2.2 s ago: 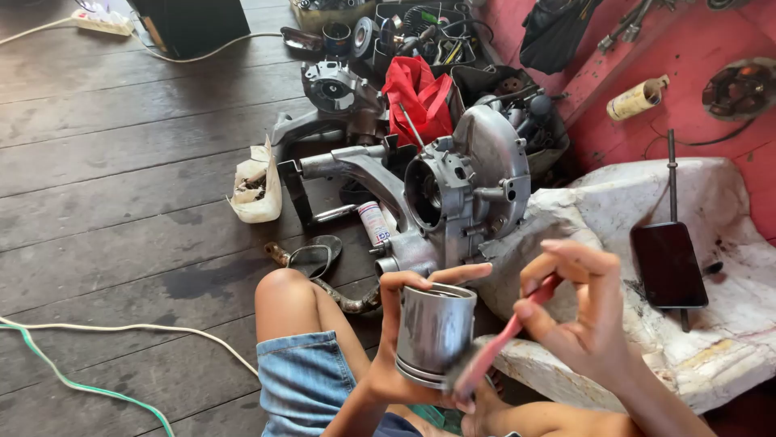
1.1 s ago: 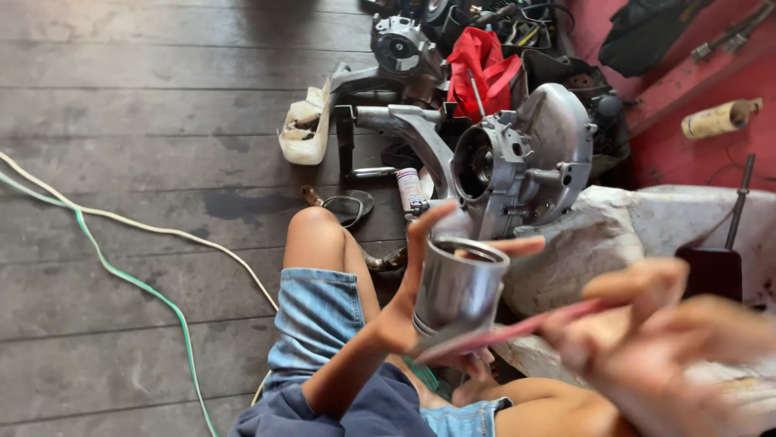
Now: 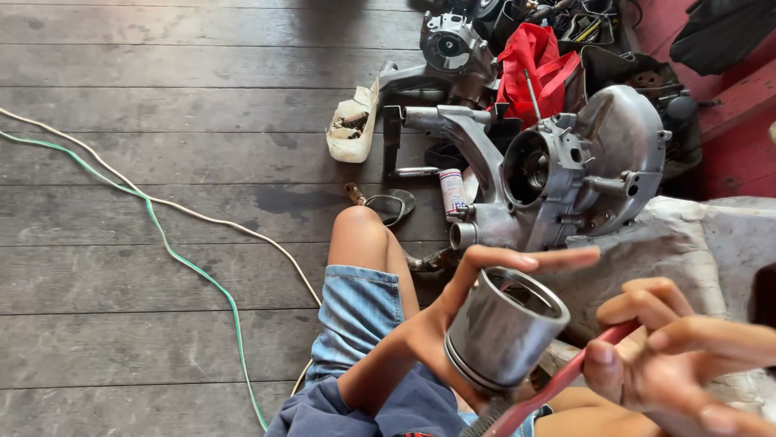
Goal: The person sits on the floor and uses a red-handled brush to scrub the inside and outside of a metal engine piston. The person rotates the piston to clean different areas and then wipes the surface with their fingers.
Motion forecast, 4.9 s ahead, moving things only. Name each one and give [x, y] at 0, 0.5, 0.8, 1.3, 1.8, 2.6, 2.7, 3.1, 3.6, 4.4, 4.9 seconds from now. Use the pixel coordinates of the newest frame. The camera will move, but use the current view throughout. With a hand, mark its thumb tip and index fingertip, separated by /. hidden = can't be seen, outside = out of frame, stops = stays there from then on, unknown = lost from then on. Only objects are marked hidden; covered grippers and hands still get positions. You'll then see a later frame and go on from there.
silver metal engine piston: [504, 330] [492, 315] [531, 319] [531, 341] [544, 353] [533, 324] [518, 307] [511, 320] [521, 336] [538, 364] [498, 392]
red-handled brush: [555, 384] [607, 300] [600, 378] [615, 352] [625, 346] [605, 316] [592, 306] [595, 310] [595, 359] [597, 340] [576, 340]
left hand: [484, 408]/[527, 276] [502, 395]/[513, 266] [519, 397]/[523, 287] [525, 436]/[538, 283] [537, 435]/[568, 299] [546, 399]/[543, 276] [538, 372]/[528, 264] [520, 386]/[530, 278] [526, 420]/[531, 299] [556, 389]/[533, 338] outside/[481, 365]
right hand: [618, 320]/[719, 392] [668, 255]/[716, 287] [634, 301]/[646, 296] [666, 304]/[771, 316] [653, 291]/[768, 304] [628, 267]/[750, 271] [618, 265]/[725, 266] [626, 268]/[744, 278] [632, 307]/[739, 324] [581, 287]/[609, 243] [581, 297]/[592, 226]

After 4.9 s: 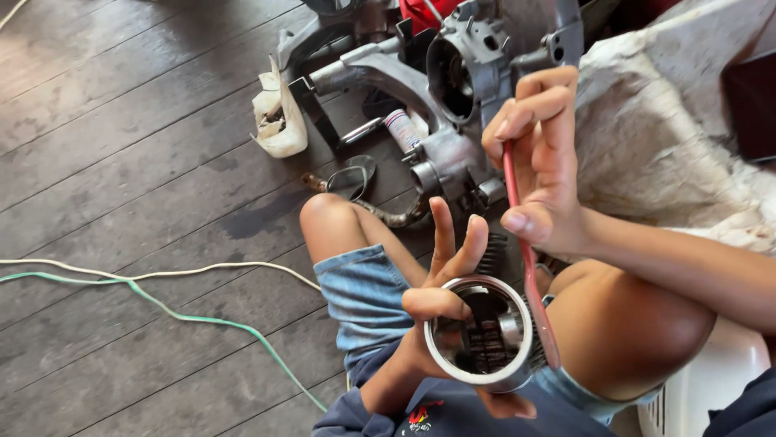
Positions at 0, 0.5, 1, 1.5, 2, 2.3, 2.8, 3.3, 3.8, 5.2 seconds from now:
silver metal engine piston: [480, 334] [472, 389] [470, 379] [483, 380] [504, 362] [504, 334] [468, 254] [451, 241] [463, 278] [463, 271]
red-handled brush: [527, 257] [522, 326] [531, 308] [521, 285] [529, 282] [541, 278] [495, 260] [502, 241] [525, 249] [532, 221]
left hand: [514, 412]/[456, 316] outside/[458, 340] [470, 410]/[478, 318] [486, 372]/[463, 369] [510, 375]/[497, 353] [526, 369]/[504, 313] [513, 285]/[461, 223] [500, 281]/[446, 210] [500, 334]/[477, 234] [516, 306]/[469, 230]
right hand: [511, 215]/[506, 129] [474, 270]/[472, 200] [511, 268]/[505, 170] [506, 266]/[508, 154] [529, 280]/[526, 165] [541, 279]/[549, 173] [483, 248]/[527, 180] [485, 215]/[529, 147] [512, 217]/[566, 159] [537, 244]/[555, 192]

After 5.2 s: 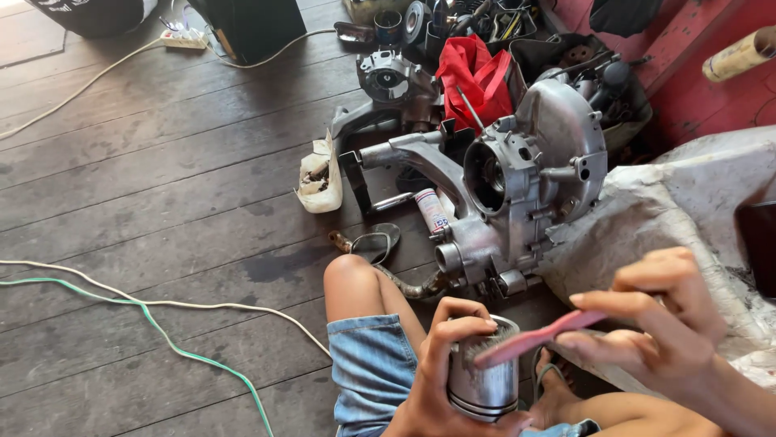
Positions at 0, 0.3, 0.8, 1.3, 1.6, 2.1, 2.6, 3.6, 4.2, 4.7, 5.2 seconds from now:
silver metal engine piston: [485, 368] [521, 398] [504, 398] [501, 351] [488, 352] [509, 377] [498, 376] [496, 373] [496, 370] [489, 364] [491, 378]
red-handled brush: [552, 329] [574, 370] [572, 344] [531, 376] [554, 327] [560, 391] [563, 349] [561, 369] [574, 356] [570, 338] [582, 314]
left hand: [533, 414]/[495, 329] outside/[547, 358] outside/[532, 352] [539, 392]/[509, 314] [539, 389]/[493, 307] outside/[521, 329] [530, 423]/[504, 331] [526, 434]/[509, 341] [531, 435]/[502, 331] [524, 420]/[490, 322] outside/[481, 321]
right hand: [555, 352]/[575, 306] [582, 364]/[573, 315] [590, 286]/[586, 292] [534, 357]/[551, 322] [551, 303]/[581, 271] [562, 359]/[598, 316] [567, 308]/[634, 308] [551, 342]/[600, 352] [577, 302]/[633, 285] [556, 301]/[611, 252] [570, 273]/[608, 239]

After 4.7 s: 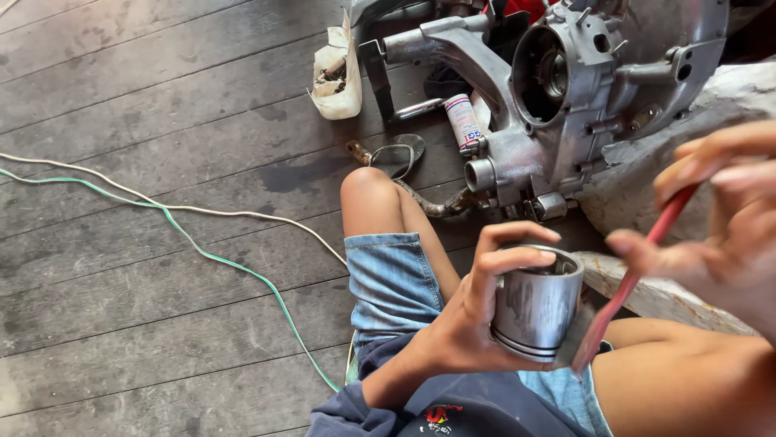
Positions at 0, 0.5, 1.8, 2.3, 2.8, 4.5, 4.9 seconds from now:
silver metal engine piston: [536, 303] [540, 323] [521, 252] [557, 263] [567, 279] [546, 296] [552, 299]
red-handled brush: [632, 277] [649, 249] hidden [676, 266] [657, 276] hidden [649, 278]
left hand: [569, 366]/[545, 257] [568, 392]/[538, 256] [553, 313]/[489, 242] [573, 300]/[538, 253] [588, 323]/[559, 269] [552, 354]/[534, 280] [555, 363]/[541, 284]
right hand: [619, 233]/[721, 177] [645, 200]/[712, 159] unknown

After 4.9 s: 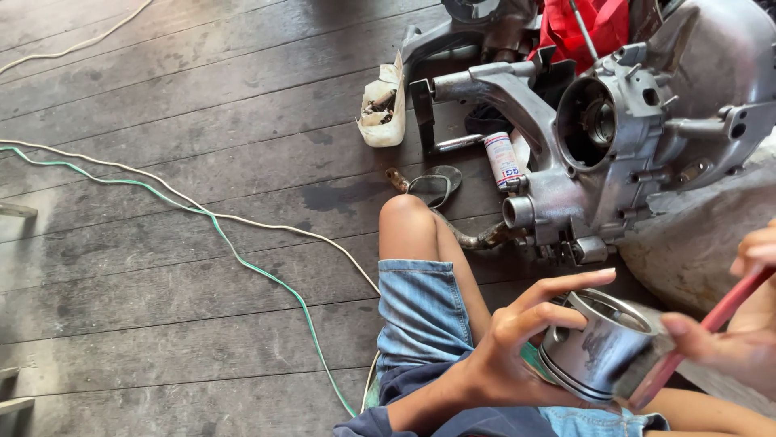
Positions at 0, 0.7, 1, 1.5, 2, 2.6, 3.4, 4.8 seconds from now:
silver metal engine piston: [598, 345] [537, 312] [548, 309] [569, 331] [550, 317] [545, 319] [537, 329] [467, 295]
red-handled brush: [697, 336] [642, 282] [599, 303] [628, 284] [630, 281] [593, 302] [567, 275] [511, 254]
left hand: [599, 410]/[586, 328] [553, 375]/[530, 285] [573, 362]/[550, 295] [585, 366]/[573, 321] [581, 372]/[551, 290] [561, 357]/[558, 300] [556, 377]/[547, 296] [497, 335]/[468, 278]
right hand: [671, 320]/[745, 256] [609, 264]/[713, 242] [589, 274]/[669, 261] [604, 271]/[661, 204] [602, 268]/[662, 204] [567, 294]/[606, 229] [538, 271]/[584, 202] [486, 267]/[485, 203]

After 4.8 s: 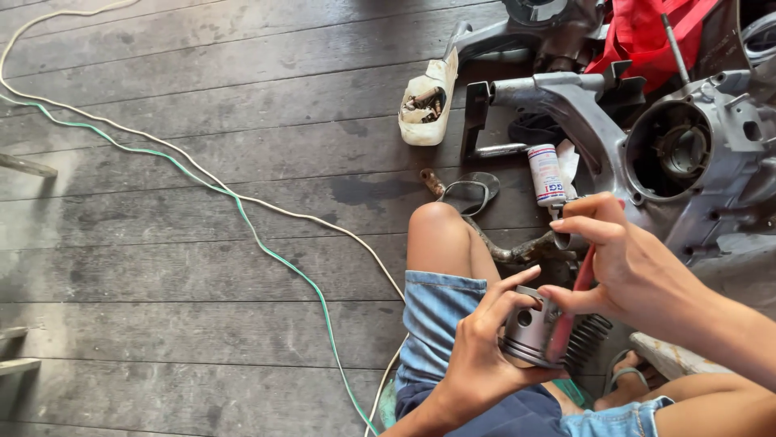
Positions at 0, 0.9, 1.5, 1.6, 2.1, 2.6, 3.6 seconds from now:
silver metal engine piston: [535, 328] [645, 382] [660, 382] [662, 374] [674, 376] [708, 396] [685, 375]
red-handled brush: [581, 286] [706, 354] outside [768, 335] [672, 328] [752, 355] [769, 324]
left hand: [569, 377]/[537, 310] [674, 436]/[653, 365] outside/[680, 363] outside/[678, 365] [716, 428]/[684, 321] [712, 419]/[701, 370] outside/[673, 349]
right hand: [547, 295]/[557, 228] [653, 360]/[749, 324] [709, 320]/outside [691, 318]/outside [635, 314]/[655, 312] [676, 344]/[769, 271] [703, 317]/outside

